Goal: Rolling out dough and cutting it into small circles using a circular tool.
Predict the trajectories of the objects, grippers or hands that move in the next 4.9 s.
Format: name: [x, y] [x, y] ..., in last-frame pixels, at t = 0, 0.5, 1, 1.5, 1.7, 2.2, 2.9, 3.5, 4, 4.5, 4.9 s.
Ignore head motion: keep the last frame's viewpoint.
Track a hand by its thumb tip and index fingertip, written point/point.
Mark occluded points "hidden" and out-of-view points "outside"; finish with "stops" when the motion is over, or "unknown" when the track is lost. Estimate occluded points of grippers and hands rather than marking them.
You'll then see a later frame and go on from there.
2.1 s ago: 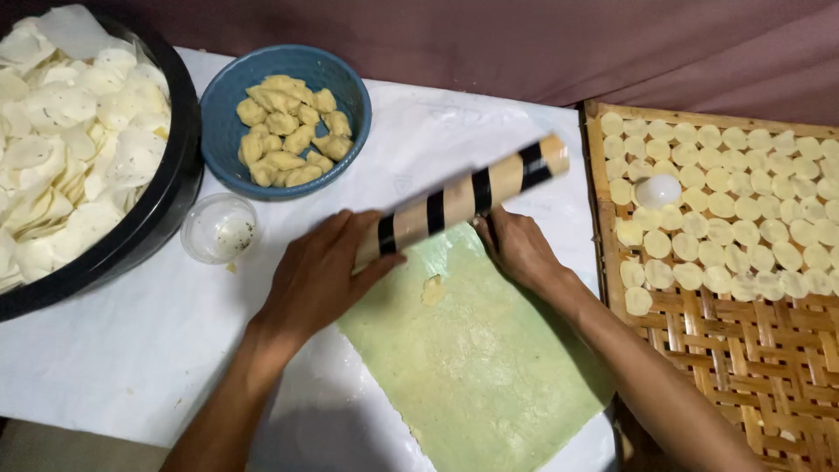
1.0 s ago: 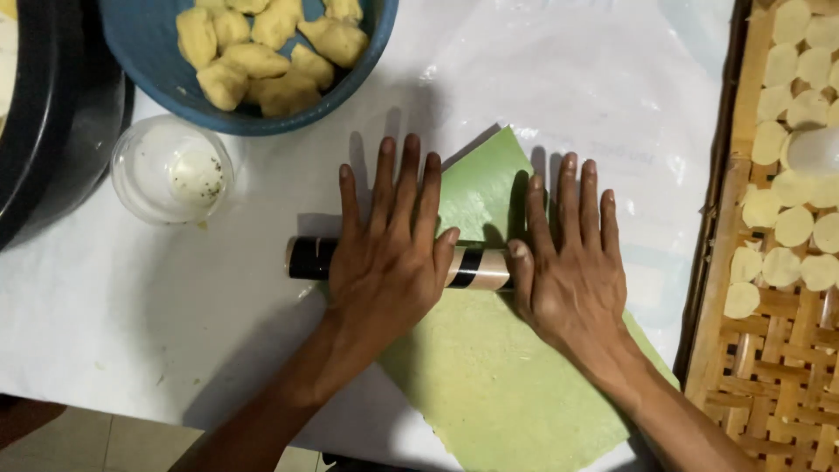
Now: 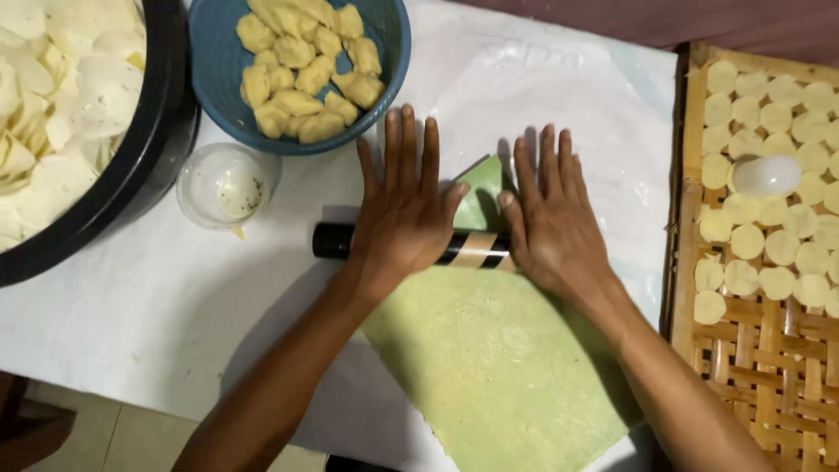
black-striped rolling pin: [448, 248] [436, 232] [458, 306] [401, 192] [410, 174] [418, 150] [403, 162] stops
green plastic sheet with flattened dough: [496, 334] [496, 334] [504, 323] [512, 306] stops
elongated lump of dough: [359, 88] [359, 88] [359, 88] [359, 88] [359, 88] [418, 100] [511, 120] [569, 125] [554, 120] [576, 108] [672, 104]
left hand: [467, 185]/[430, 120] [474, 160]/[448, 134] [461, 327]/[455, 291] [424, 212]/[394, 181] [431, 189]/[413, 153] [407, 186]/[404, 181] [425, 171]/[407, 137] stops
right hand: [503, 196]/[522, 135] [484, 174]/[495, 129] [591, 175]/[596, 161] [640, 167]/[646, 159] [526, 128]/[529, 103] [343, 49]/[359, 41] [530, 121]/[541, 87] [596, 136]/[602, 117] [582, 125]/[577, 112] [608, 116]/[607, 113] [760, 111]/[722, 94]

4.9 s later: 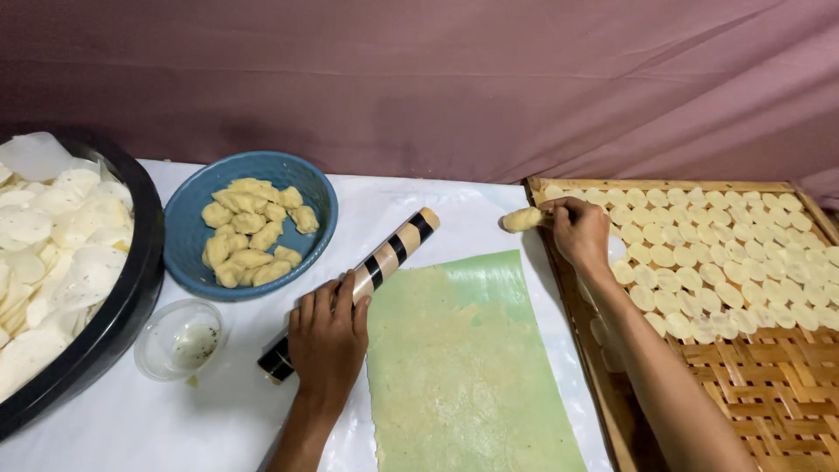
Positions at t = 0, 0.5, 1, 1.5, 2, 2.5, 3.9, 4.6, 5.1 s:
black-striped rolling pin: [351, 291] [353, 287] [348, 288] [346, 288] [344, 291] [450, 430] [423, 347] [416, 336] [438, 378]
green plastic sheet with flattened dough: [467, 374] [467, 374] [467, 374] [467, 374] [467, 374] [486, 434] [472, 444] stops
left hand: [365, 294]/[350, 272] [369, 292]/[349, 272] [364, 291]/[345, 272] [355, 291]/[341, 272] [354, 302]/[330, 274] [444, 451]/[447, 407] [450, 336]/[413, 283] [432, 345]/[423, 314] [471, 436]/[444, 397]
right hand: [567, 211]/[543, 207] [502, 247]/[497, 237] [482, 323]/[481, 317] [490, 363]/[476, 333] [527, 288]/[501, 294] [450, 309]/[432, 304] [468, 327]/[469, 279] [465, 295]/[460, 258] [501, 397]/[488, 347]

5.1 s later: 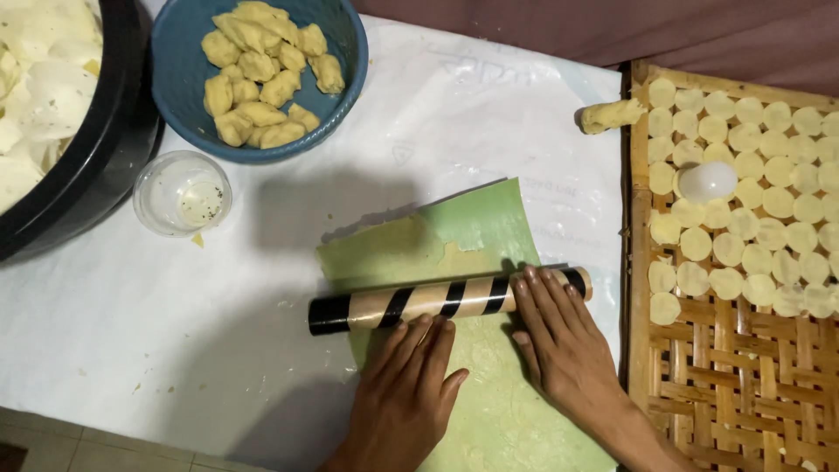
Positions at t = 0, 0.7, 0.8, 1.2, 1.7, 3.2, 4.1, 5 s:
black-striped rolling pin: [448, 299] [436, 284] [431, 262] [423, 228] [381, 252] [314, 279] [319, 279] [333, 276]
elongated lump of dough: [611, 117] [611, 117] [611, 117] [611, 117] [611, 117] [607, 123] [594, 113] [594, 120]
left hand: [469, 370]/[450, 325] [460, 315]/[428, 250] [464, 282]/[426, 213] [445, 254]/[421, 203] [388, 279]/[359, 238] [327, 294]/[297, 262] [333, 291]/[303, 257] [338, 294]/[314, 275]
right hand: [516, 335]/[518, 279] [489, 283]/[501, 223] [484, 249]/[497, 190] [485, 155]/[480, 133] [523, 216]/[516, 202] [622, 145]/[635, 122] [600, 140]/[635, 126] [524, 199]/[523, 197]

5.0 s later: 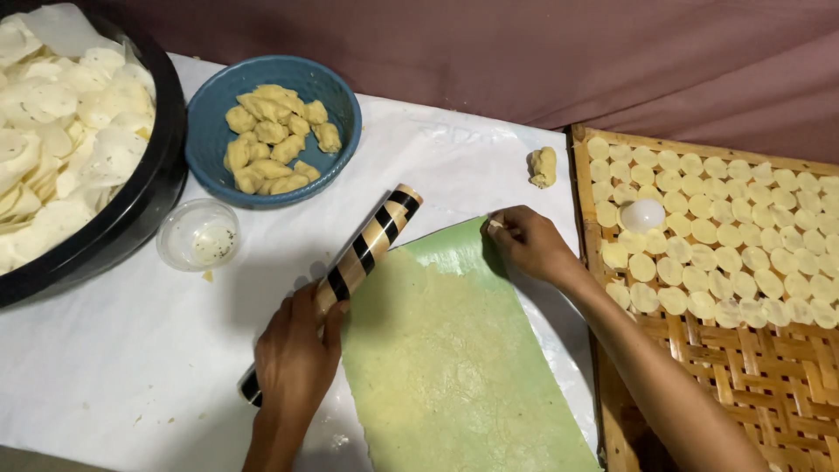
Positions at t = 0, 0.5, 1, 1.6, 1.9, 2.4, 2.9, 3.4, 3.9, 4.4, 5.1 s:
black-striped rolling pin: [334, 291] [346, 242] [346, 240] [409, 279] [443, 298] [444, 263] [438, 269] [451, 266] [439, 319] [429, 295] [432, 273]
left hand: [338, 306]/[318, 291] [351, 254]/[328, 262] [342, 280]/[316, 278] [401, 307]/[384, 283] [435, 323]/[431, 277] [451, 249]/[436, 217] [443, 241]/[423, 206] [469, 283]/[464, 247] [450, 342]/[447, 295] [460, 303]/[440, 249] [464, 255]/[443, 208]
right hand: [490, 226]/[490, 227] [514, 264]/[514, 251] [505, 314]/[494, 312] [514, 329]/[482, 312] [592, 291]/[586, 266] [501, 243]/[504, 215] [490, 230]/[494, 200] [523, 195]/[515, 195] [506, 330]/[513, 284] [499, 298]/[513, 251] [493, 261]/[501, 218]

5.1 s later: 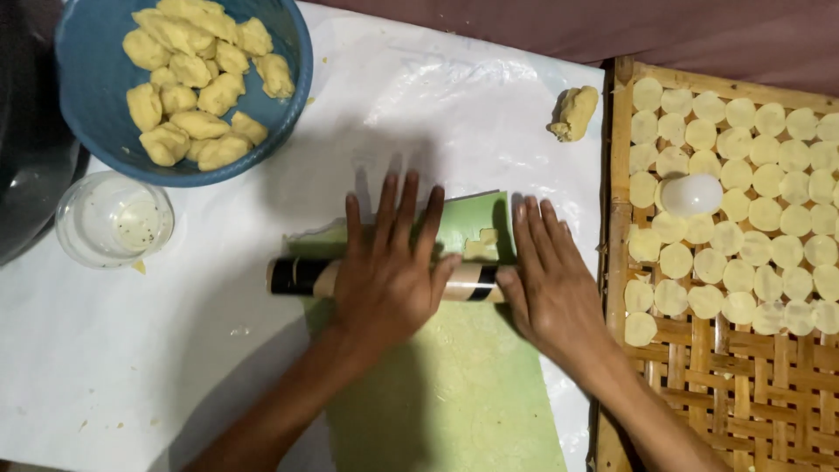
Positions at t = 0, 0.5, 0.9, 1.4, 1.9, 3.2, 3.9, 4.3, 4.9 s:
black-striped rolling pin: [419, 281] [419, 305] [418, 323] [419, 307] [409, 261] [336, 177] [331, 187] [326, 191] [324, 186]
green plastic sheet with flattened dough: [426, 347] [426, 347] [426, 347] [426, 347] [426, 347] [455, 341] [444, 376] stops
elongated lump of dough: [574, 113] [574, 113] [574, 113] [574, 113] [574, 113] [574, 113] [591, 97] [575, 118] [595, 134]
left hand: [463, 257]/[440, 191] [464, 322]/[461, 273] [424, 334]/[465, 304] [456, 321]/[461, 277] [453, 245]/[430, 196] [371, 196]/[329, 159] [367, 204]/[329, 160] [361, 206]/[325, 163] [356, 203]/[320, 160]
right hand: [501, 276]/[518, 209] [518, 266]/[510, 228] [503, 250]/[501, 242] [540, 291]/[511, 276] [490, 235]/[498, 186] [547, 204]/[549, 207] [601, 132]/[604, 133] [600, 145]/[610, 108] [611, 161]/[660, 93]

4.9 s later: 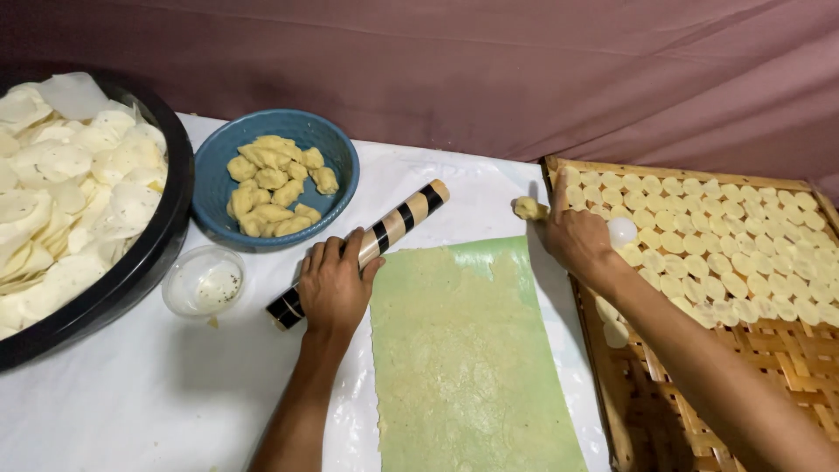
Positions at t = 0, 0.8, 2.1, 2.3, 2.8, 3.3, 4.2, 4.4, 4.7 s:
black-striped rolling pin: [359, 252] [369, 251] [392, 246] [407, 293] [436, 337] [435, 327] [429, 356] [430, 367] [423, 330]
green plastic sheet with flattened dough: [469, 361] [469, 361] [445, 383] [416, 395] [421, 402] stops
small pinch of dough: hidden [487, 284] [473, 299] [473, 299] [473, 299] [473, 299] [473, 299] [473, 299] hidden
left hand: [381, 263]/[358, 233] [387, 266]/[369, 234] [401, 269]/[381, 230] [412, 314]/[407, 275] [444, 349]/[449, 318] [456, 344]/[436, 288] [429, 369]/[443, 328] [437, 374]/[450, 334] [447, 303]/[423, 265]
right hand: [544, 223]/[559, 180] [494, 287]/[489, 280] [496, 267]/[496, 264] [516, 298]/[518, 292] [496, 302]/[491, 262] [490, 287]/[492, 245] [516, 339]/[506, 299] [510, 361]/[515, 311] [481, 281]/[478, 250]

